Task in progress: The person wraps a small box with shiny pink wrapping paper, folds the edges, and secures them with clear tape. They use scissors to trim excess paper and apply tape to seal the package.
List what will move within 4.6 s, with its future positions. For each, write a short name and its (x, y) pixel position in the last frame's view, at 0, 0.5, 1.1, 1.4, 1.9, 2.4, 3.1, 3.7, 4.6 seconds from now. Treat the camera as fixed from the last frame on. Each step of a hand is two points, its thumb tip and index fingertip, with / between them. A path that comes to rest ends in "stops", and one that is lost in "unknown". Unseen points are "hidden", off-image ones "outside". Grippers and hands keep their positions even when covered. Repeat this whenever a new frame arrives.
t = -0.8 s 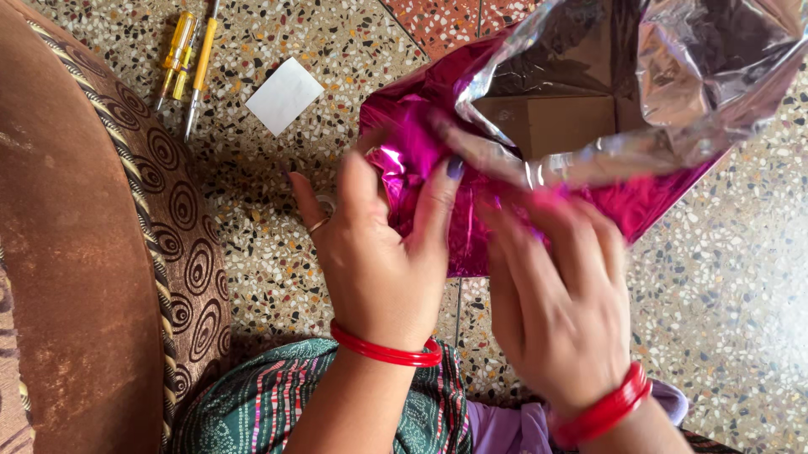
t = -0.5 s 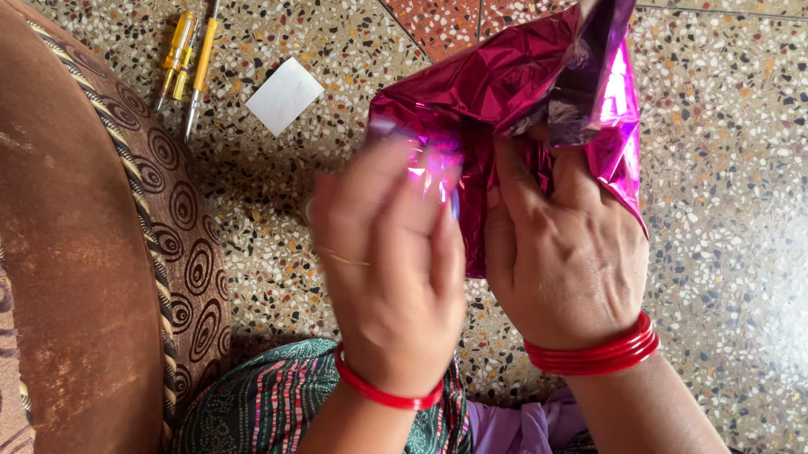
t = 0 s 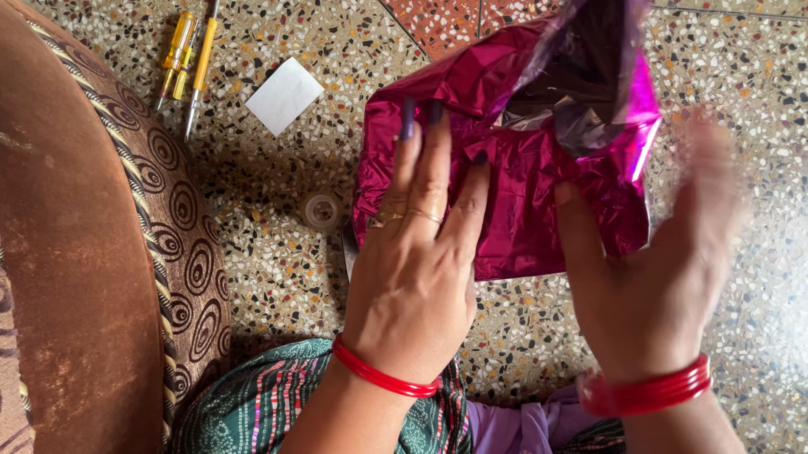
box wrapped in shiny pink paper: (505, 164) (495, 157) (489, 174) (490, 188) (488, 187) (490, 194) (492, 192) (489, 191) (484, 194)
roll of clear tape: (322, 211) (322, 211) (322, 211) (322, 211) (322, 211) (322, 211) (326, 209) (254, 167) (515, 156)
left hand: (452, 243)/(478, 166) (468, 225)/(481, 164) (466, 237)/(486, 161) (466, 241)/(481, 186) (455, 213)/(441, 190) (310, 251)/(306, 211) (322, 251)/(318, 209) (278, 191)/(260, 179) (484, 222)/(491, 193)
right hand: (574, 185)/(586, 159) (492, 220)/(491, 152) (508, 148)/(557, 6) (538, 192)/(502, 147) (485, 254)/(483, 230) (503, 295)/(489, 248) (493, 298)/(490, 249) (481, 295)/(486, 247) (492, 252)/(559, 209)

